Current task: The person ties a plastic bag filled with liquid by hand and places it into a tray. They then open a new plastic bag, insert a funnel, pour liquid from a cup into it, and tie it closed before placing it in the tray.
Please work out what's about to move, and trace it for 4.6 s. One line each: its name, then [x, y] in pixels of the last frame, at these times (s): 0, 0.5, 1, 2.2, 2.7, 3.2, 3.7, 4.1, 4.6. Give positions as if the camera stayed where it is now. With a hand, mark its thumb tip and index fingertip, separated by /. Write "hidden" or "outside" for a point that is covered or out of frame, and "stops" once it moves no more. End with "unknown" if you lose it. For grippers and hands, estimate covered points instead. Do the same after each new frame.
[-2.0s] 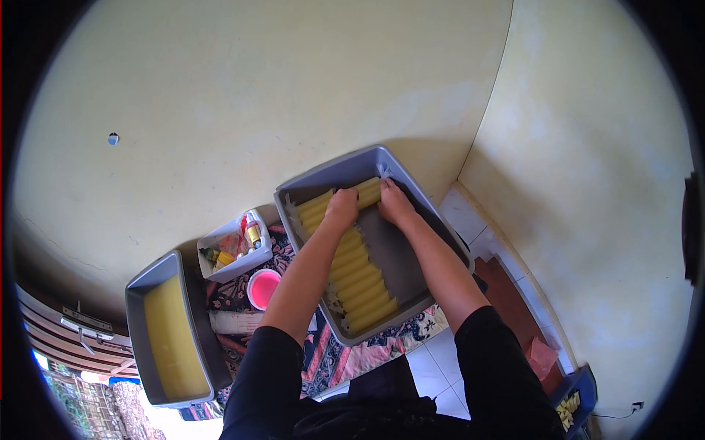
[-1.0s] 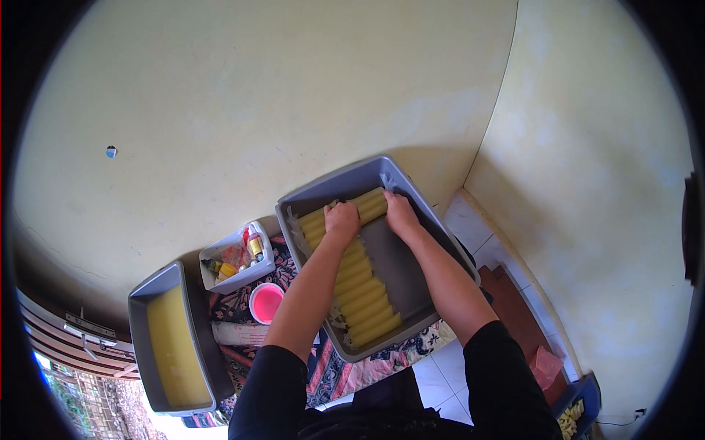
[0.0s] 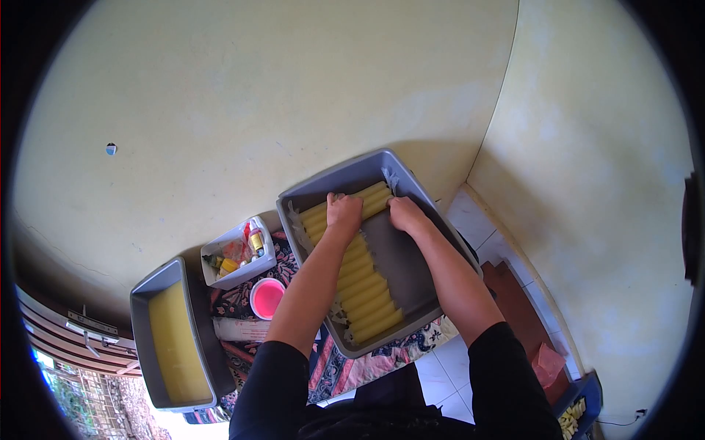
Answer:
left hand: [358, 214]/[358, 207] [359, 216]/[359, 214] [357, 212]/[361, 212] [356, 211]/[357, 209] [365, 215]/[357, 203] [343, 242]/[338, 237] [286, 330]/[284, 322] [284, 359]/[279, 349] [295, 345]/[287, 328]
right hand: [394, 205]/[391, 206] [390, 214]/[393, 208] [389, 213]/[394, 210] [391, 213]/[390, 200] [390, 214]/[392, 200] [388, 240]/[393, 236] [317, 325]/[326, 323] [301, 362]/[300, 354] [307, 340]/[298, 324]

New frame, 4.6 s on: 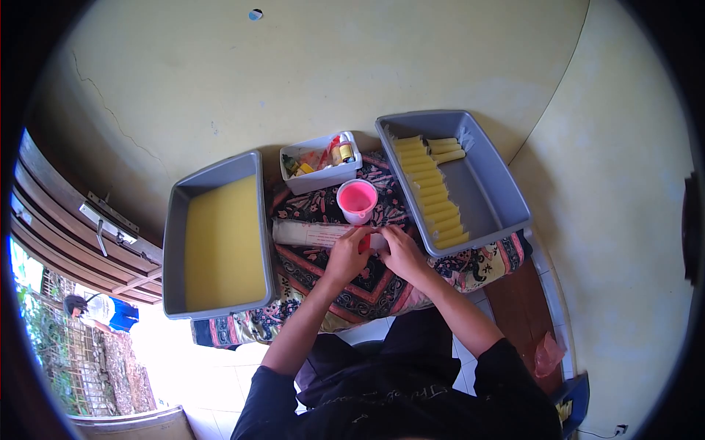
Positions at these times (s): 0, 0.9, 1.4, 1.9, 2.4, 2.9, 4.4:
clear narrow plastic bag: hidden [372, 236] [377, 228] [385, 223] [381, 225] [399, 221] [394, 225]
left hand: [372, 248]/[371, 227] [370, 242]/[371, 226] [372, 240]/[370, 227] [371, 241]/[369, 230] [388, 228]/[379, 216] [379, 231]/[375, 227] [376, 243]/[372, 222]
right hand: [383, 246]/[380, 227] [380, 231]/[381, 226] [386, 225]/[387, 220] [403, 210]/[401, 204] [394, 212]/[393, 205] [416, 199]/[417, 194] [432, 190]/[428, 186]

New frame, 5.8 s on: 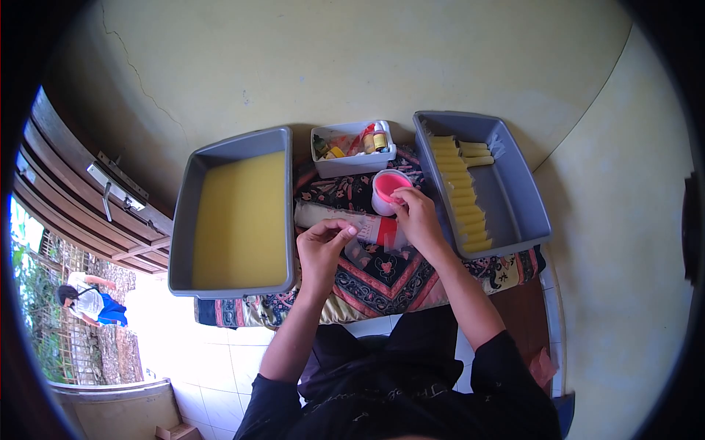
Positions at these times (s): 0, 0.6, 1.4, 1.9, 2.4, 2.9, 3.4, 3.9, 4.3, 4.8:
clear narrow plastic bag: [358, 249] [362, 247] [369, 239] [360, 240] [354, 245] [347, 247] [326, 268] [212, 261] [178, 252] [184, 236]
pink funnel: [392, 186] [405, 174] [407, 188] [389, 191] [372, 189] [338, 200] [299, 210] [138, 192] [119, 205] [144, 201]
translucent plastic cup: [384, 203] [384, 203] [384, 203] [386, 199] [387, 196] [388, 192] [378, 191] [290, 200] [257, 205] [264, 209]
left hand: [354, 227]/[351, 224] [359, 221]/[357, 218] [373, 211]/[370, 208] [365, 209]/[365, 204] [368, 215]/[365, 200] [343, 226]/[344, 216] [312, 239]/[307, 227] [164, 219]/[163, 206] [139, 224]/[139, 215] [160, 221]/[162, 214]
right hand: [394, 202]/[396, 194] [408, 196]/[411, 186] [418, 219]/[420, 204] [405, 221]/[404, 204] [396, 205]/[401, 188] [401, 193]/[403, 203] [399, 201]/[398, 212] [312, 202]/[318, 212] [263, 202]/[270, 200] [265, 209]/[270, 212]

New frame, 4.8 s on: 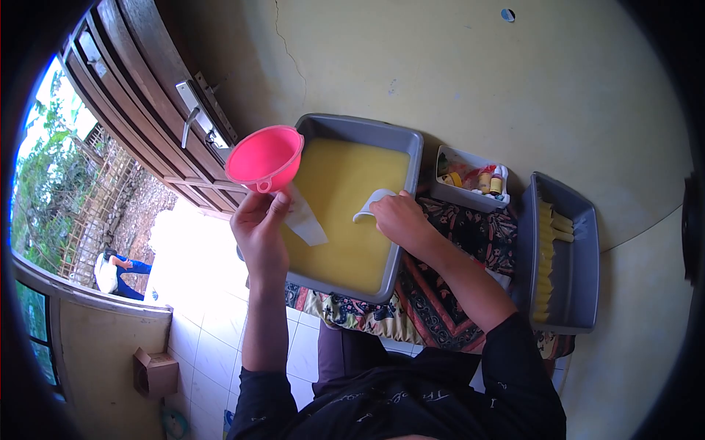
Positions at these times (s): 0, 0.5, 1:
translucent plastic cup: [372, 207] [367, 224] [375, 211]
right hand: [380, 211]/[382, 215] [386, 212]/[388, 212] [393, 202]/[401, 209]

